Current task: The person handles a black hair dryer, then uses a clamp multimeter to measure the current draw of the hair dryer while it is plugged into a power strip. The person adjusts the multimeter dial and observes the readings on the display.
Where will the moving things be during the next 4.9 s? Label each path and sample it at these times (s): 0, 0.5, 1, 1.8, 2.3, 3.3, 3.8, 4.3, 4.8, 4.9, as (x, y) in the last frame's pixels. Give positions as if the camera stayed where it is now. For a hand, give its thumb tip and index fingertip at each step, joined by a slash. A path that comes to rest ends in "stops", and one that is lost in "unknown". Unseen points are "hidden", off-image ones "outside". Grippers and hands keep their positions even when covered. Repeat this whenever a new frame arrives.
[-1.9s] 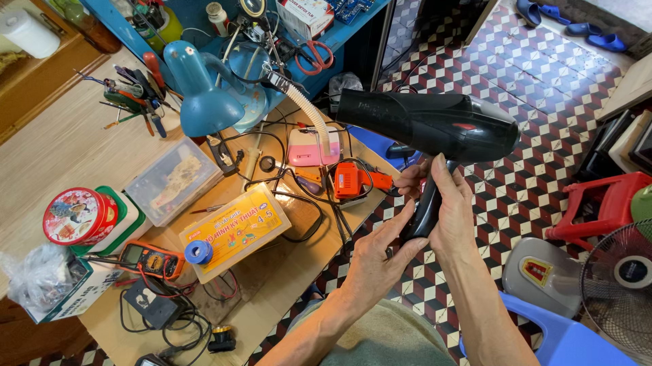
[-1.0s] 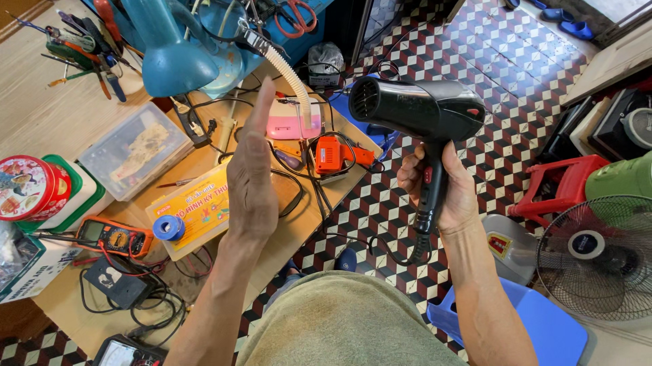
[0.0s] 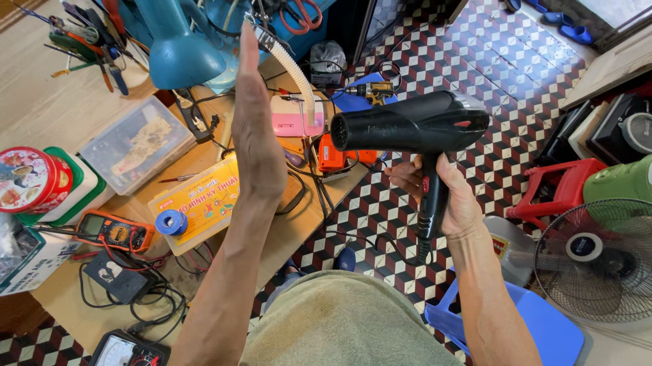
black hair dryer: (420, 124) (417, 125) (415, 110) (406, 119) (403, 122) (393, 121) (383, 122) (379, 125) (384, 119) (388, 119)
left hand: (250, 94)/(247, 45) (240, 92)/(244, 49) (372, 221)/(370, 203) (341, 178)/(340, 159) (239, 117)/(259, 96) (397, 220)/(382, 181) (402, 219)/(382, 174) (400, 221)/(382, 178) (395, 221)/(375, 184) (384, 220)/(362, 189)
right hand: (445, 154)/(417, 164) (436, 154)/(413, 161) (435, 142)/(412, 153) (418, 151)/(400, 155) (410, 154)/(397, 158) (405, 152)/(386, 156) (396, 153)/(377, 157) (394, 155)/(373, 156) (401, 151)/(383, 160) (404, 149)/(388, 162)

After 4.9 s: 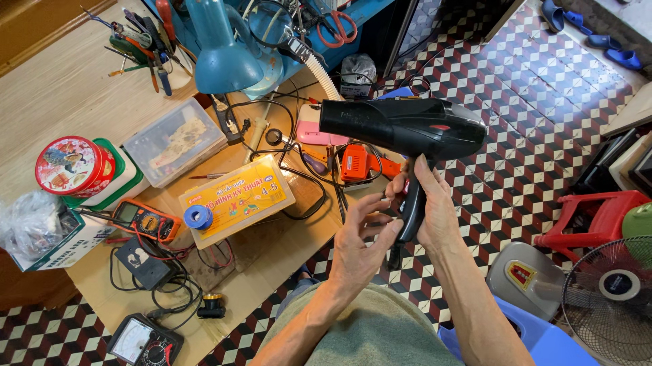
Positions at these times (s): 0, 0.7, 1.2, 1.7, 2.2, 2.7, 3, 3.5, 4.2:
black hair dryer: (411, 128) (410, 133) (407, 137) (408, 137) (405, 134) (404, 137) (408, 146) (410, 146) (387, 144)
left hand: (399, 227)/(380, 195) (316, 181)/(316, 164) (250, 126)/(271, 104) (237, 98)/(253, 83) (321, 213)/(344, 209) (288, 192)/(311, 184) (185, 104)/(208, 87) (161, 138)/(194, 118) (399, 219)/(389, 191)
right hand: (425, 159)/(408, 170) (424, 162)/(405, 172) (418, 166)/(401, 170) (418, 167)/(400, 175) (414, 164)/(406, 177) (420, 163)/(406, 176) (422, 170)/(406, 181) (425, 171)/(410, 180) (399, 172)/(385, 173)

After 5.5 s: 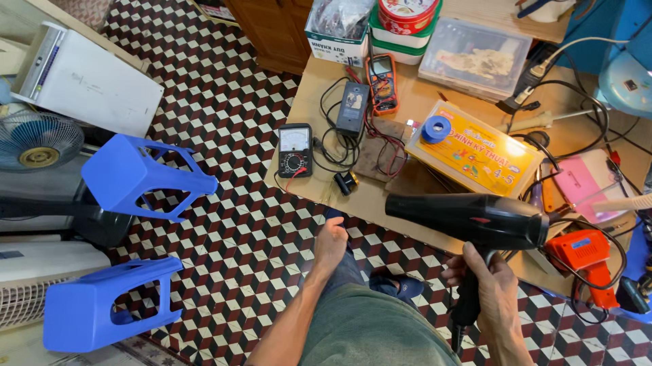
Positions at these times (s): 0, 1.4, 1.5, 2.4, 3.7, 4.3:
black hair dryer: (477, 221) (397, 123) (391, 103) (475, 126) (613, 251) (578, 205)
left hand: (342, 228)/(339, 219) (413, 142)/(414, 141) (416, 124)/(420, 120) (532, 167)/(508, 148) (543, 271)/(534, 245) (445, 208)/(434, 204)
right hand: (471, 247)/(465, 253) (398, 179)/(428, 140) (403, 186)/(435, 139) (561, 166)/(563, 161) (546, 270)/(549, 278) (531, 212)/(528, 219)

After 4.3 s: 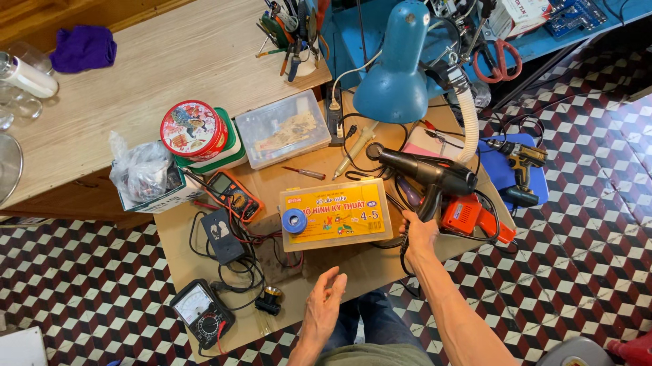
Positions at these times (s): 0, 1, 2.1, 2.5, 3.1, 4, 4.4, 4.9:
black power plug with cord: (338, 140) (338, 140) (330, 135) (287, 153) (271, 157) (265, 153) (280, 131) (258, 142)
left hand: (341, 277)/(335, 270) (338, 250)/(350, 262) (317, 232)/(331, 234) (320, 231)/(334, 235) (311, 236)/(329, 236) (283, 165)/(284, 160) (291, 155)/(270, 143) (334, 174)/(344, 188)
right hand: (405, 210)/(408, 216) (411, 197)/(408, 195) (339, 166)/(341, 164) (301, 182)/(301, 176) (286, 201)/(290, 194) (294, 188)/(292, 181) (356, 199)/(363, 166) (375, 207)/(377, 206)

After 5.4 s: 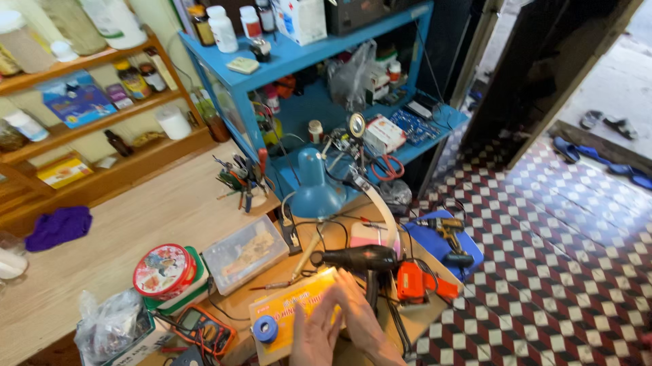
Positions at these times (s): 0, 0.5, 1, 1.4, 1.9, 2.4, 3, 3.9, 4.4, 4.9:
blue clamp multimeter: (393, 98) (393, 98) (393, 98) (393, 98) (393, 98) (393, 98) (380, 113) (411, 100) (501, 232) outside
left hand: (295, 306)/(330, 290) (329, 297)/(324, 284) (423, 274)/(438, 289) (482, 296)/(496, 311) (464, 267)/(473, 275) (435, 226)/(442, 230) (445, 237)/(448, 241) (479, 188)/(472, 194) (542, 217)/(530, 228) outside
right hand: (341, 289)/(340, 273) (376, 269)/(352, 279) (486, 258)/(457, 270) (546, 275)/(513, 288) (524, 232)/(501, 249) (478, 157)/(464, 163) (395, 110)/(388, 101) (428, 107)/(412, 91) (479, 223)/(485, 241) outside

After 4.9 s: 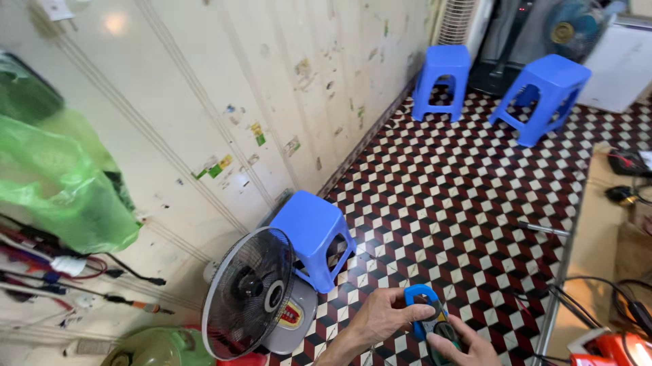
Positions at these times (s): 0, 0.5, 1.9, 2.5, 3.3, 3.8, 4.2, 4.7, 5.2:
blue clamp multimeter: (432, 320) (420, 213) (319, 47) (444, 72) outside outside outside outside outside
short black extension cord with white socket: hidden hidden outside (417, 57) (616, 109) outside outside outside outside
left hand: (424, 306)/(423, 309) (385, 169)/(389, 177) outside (403, 39)/(408, 53) (651, 87)/(641, 111) outside outside outside outside
right hand: (437, 326)/(442, 314) (416, 210)/(408, 217) (323, 42)/(314, 52) (459, 72)/(439, 77) outside outside outside outside outside

